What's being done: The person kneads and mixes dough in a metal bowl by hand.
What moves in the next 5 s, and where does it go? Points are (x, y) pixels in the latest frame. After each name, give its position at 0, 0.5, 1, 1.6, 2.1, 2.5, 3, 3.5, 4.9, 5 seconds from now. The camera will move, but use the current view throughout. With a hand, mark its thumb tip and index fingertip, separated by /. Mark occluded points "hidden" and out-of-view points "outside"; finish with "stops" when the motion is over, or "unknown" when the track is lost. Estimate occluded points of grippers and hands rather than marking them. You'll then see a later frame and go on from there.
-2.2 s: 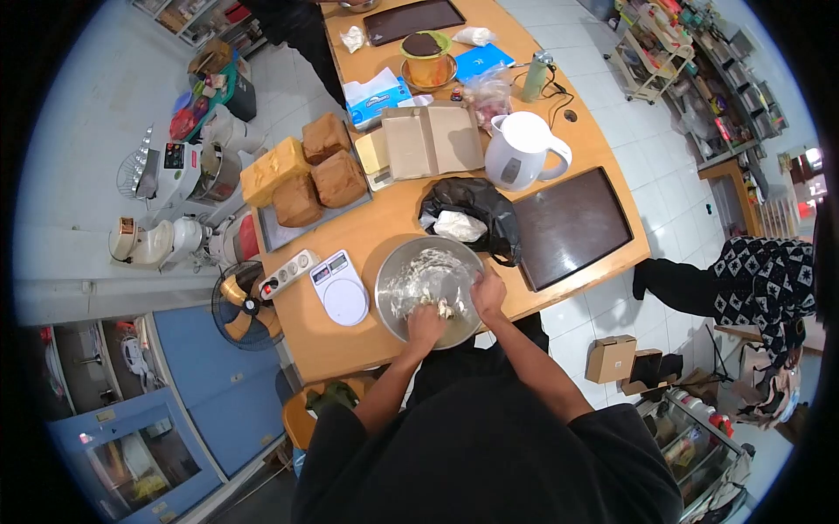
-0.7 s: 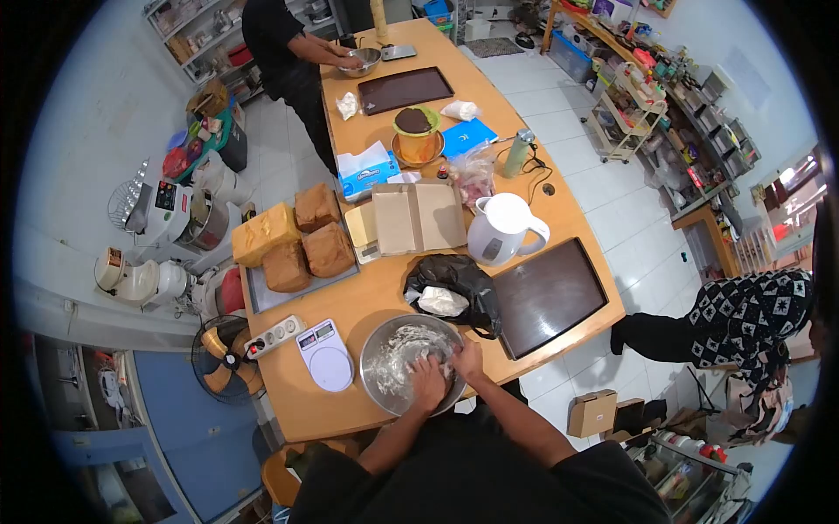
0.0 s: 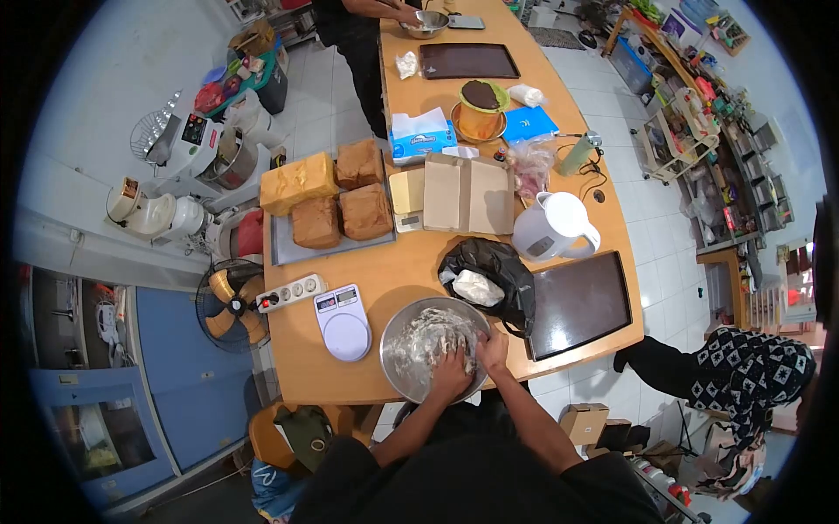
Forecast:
lump of pale dough: (450, 350) (441, 373) (445, 318) (441, 374) (441, 342) (446, 323) (453, 355) (452, 339) (454, 332) (449, 324)
left hand: (471, 369)/(460, 342) (452, 385)/(446, 371) (461, 328)/(449, 312) (441, 392)/(451, 372) (424, 331)/(434, 333) (460, 339)/(452, 313) (463, 385)/(455, 358) (465, 353)/(459, 331) (469, 338)/(450, 320) (464, 326)/(439, 314)
right hand: (483, 335)/(485, 326) (482, 334)/(484, 324) (480, 328)/(485, 316) (475, 318)/(478, 303) (484, 335)/(503, 318) (486, 333)/(487, 321) (483, 318)/(484, 308) (480, 319)/(478, 308) stops

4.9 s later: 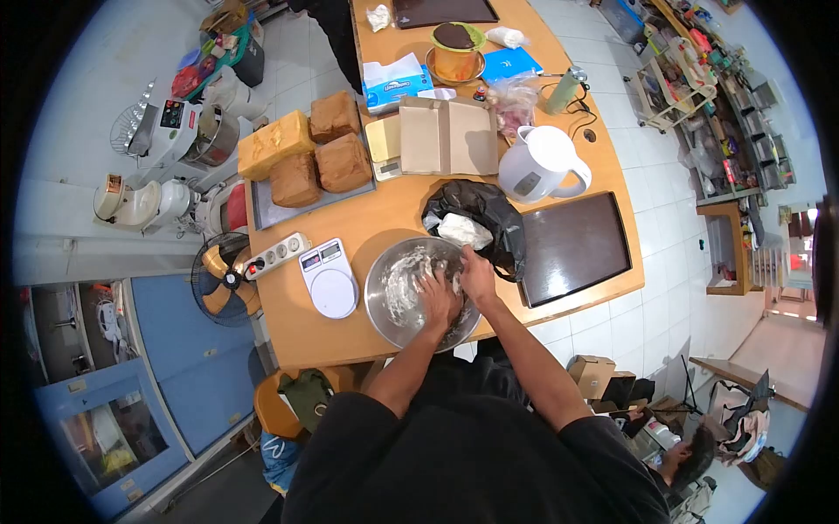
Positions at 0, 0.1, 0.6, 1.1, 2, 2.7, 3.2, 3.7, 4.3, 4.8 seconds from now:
lump of pale dough: (442, 279) (437, 271) (446, 307) (437, 332) (438, 274) (438, 314) (442, 311) (449, 286) (456, 285) (439, 299)
left hand: (458, 285)/(437, 267) (453, 273)/(426, 261) (463, 319)/(451, 293) (435, 344)/(444, 331) (451, 277)/(428, 262) (429, 328)/(434, 309) (449, 329)/(447, 298) (454, 301)/(443, 272) (461, 309)/(463, 288) (455, 299)/(441, 284)
right hand: (464, 265)/(464, 256) (465, 265)/(466, 256) (466, 267)/(462, 255) (464, 261)/(461, 252) (462, 259)/(461, 250) (450, 253)/(445, 241) (470, 286)/(478, 271) (473, 279)/(476, 269) (484, 272)/(484, 266) (475, 274)/(473, 268)

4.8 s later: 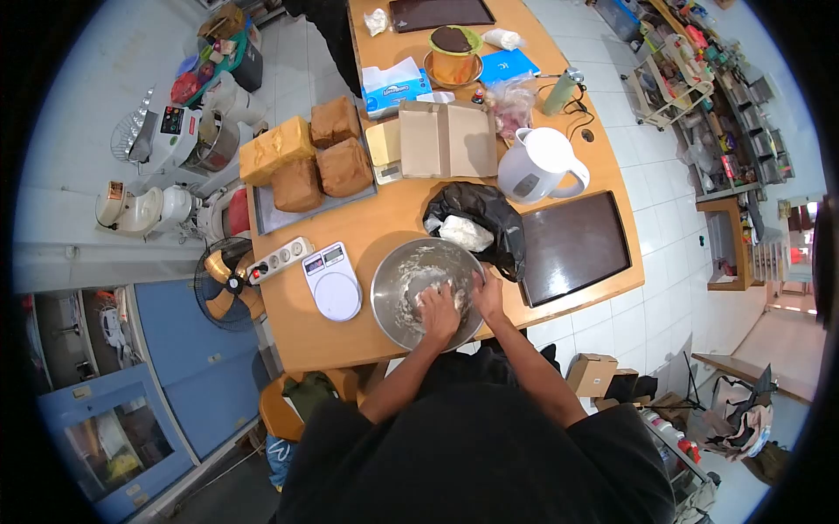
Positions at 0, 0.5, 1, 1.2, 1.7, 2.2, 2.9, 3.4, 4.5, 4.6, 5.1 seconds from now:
lump of pale dough: (442, 300) (445, 274) (449, 318) (446, 316) (442, 273) (448, 307) (429, 295) (440, 291) (425, 266) (429, 264) (430, 294)
left hand: (458, 300)/(443, 286) (462, 272)/(439, 254) (453, 338)/(450, 314) (456, 324)/(450, 303) (447, 270)/(432, 262) (460, 316)/(450, 294) (435, 304)/(427, 276) (457, 304)/(440, 278) (449, 279)/(424, 252) (453, 280)/(429, 250) (432, 313)/(431, 285)

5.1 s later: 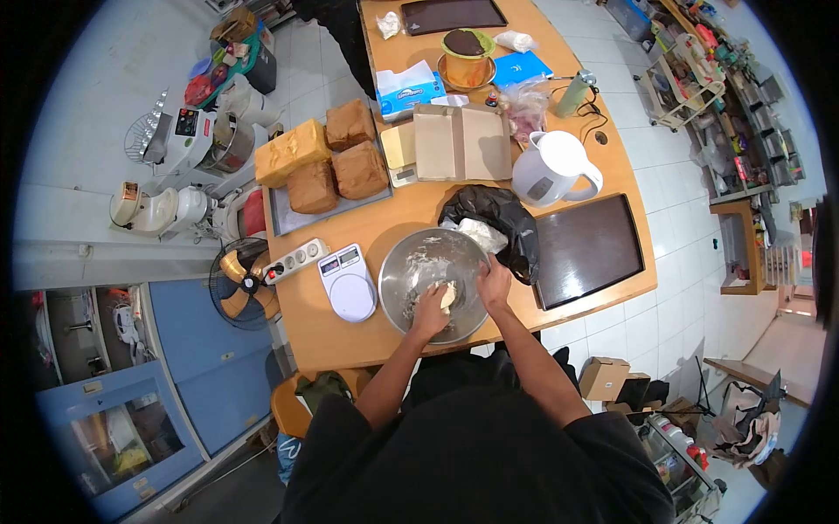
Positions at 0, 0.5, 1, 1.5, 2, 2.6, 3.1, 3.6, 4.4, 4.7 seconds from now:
lump of pale dough: (444, 296) (445, 290) (444, 278) (446, 287) (444, 269) (430, 320) (446, 265) (440, 299) (436, 305) (441, 293)
left hand: (446, 315)/(445, 287) (443, 301)/(436, 281) (458, 278)/(439, 256) (462, 295)/(445, 272) (462, 275)/(440, 254) (442, 320)/(433, 319) (465, 265)/(446, 246) (463, 299)/(438, 282) (444, 318)/(437, 291) (453, 299)/(438, 280)

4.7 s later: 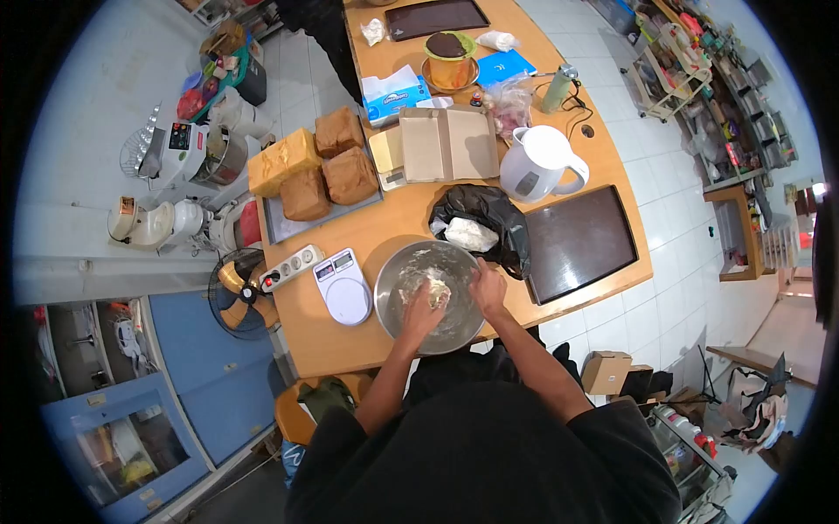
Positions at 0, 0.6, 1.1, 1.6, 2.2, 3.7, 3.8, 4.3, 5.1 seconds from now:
lump of pale dough: (434, 292) (443, 323) (442, 284) (449, 325) (445, 286) (461, 301) (456, 309) (446, 276) (441, 315)
left hand: (446, 297)/(430, 280) (458, 329)/(447, 314) (457, 279)/(434, 266) (462, 336)/(447, 317) (458, 282)/(435, 268) (472, 324)/(464, 301) (464, 333)/(458, 314) (461, 274)/(442, 269) (446, 330)/(436, 297)

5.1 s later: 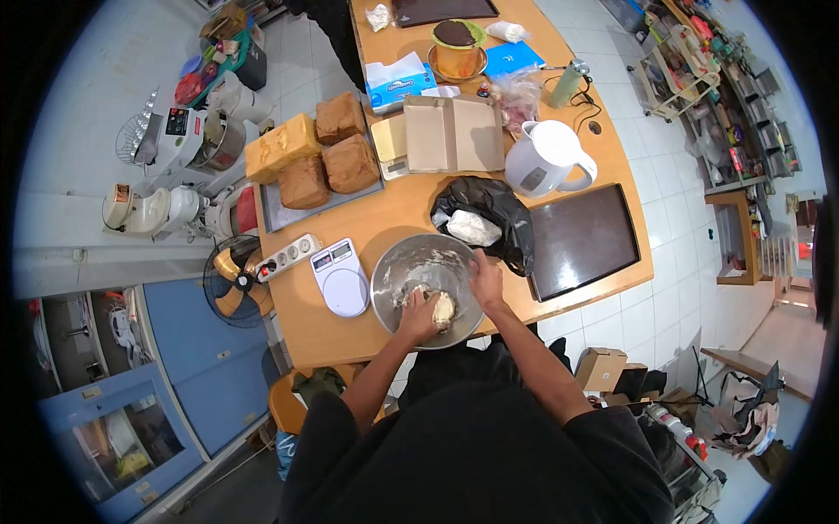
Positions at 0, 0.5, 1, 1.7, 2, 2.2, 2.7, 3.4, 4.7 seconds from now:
metal mixing bowl: (429, 291) (430, 286) (431, 289) (438, 291) (440, 285) (446, 282) (448, 287) (446, 301) (449, 295)
lump of pale dough: (440, 309) (436, 277) (443, 303) (454, 295) (456, 292) (448, 301) (450, 286) (465, 323) (467, 317)
left hand: (445, 325)/(436, 291) (460, 283)/(430, 259) (444, 330)/(427, 281) (456, 300)/(464, 283) (468, 300)/(458, 279) (455, 332)/(454, 311) (471, 287)/(457, 268) (474, 333)/(466, 314) (469, 331)/(460, 315)
right hand: (476, 263)/(477, 257) (479, 265)/(480, 258) (476, 259)/(479, 254) (484, 264)/(487, 261) (486, 259)/(489, 251) (491, 251)/(495, 246) (487, 276)/(496, 256) (489, 270)/(489, 262) (485, 257)/(485, 251)

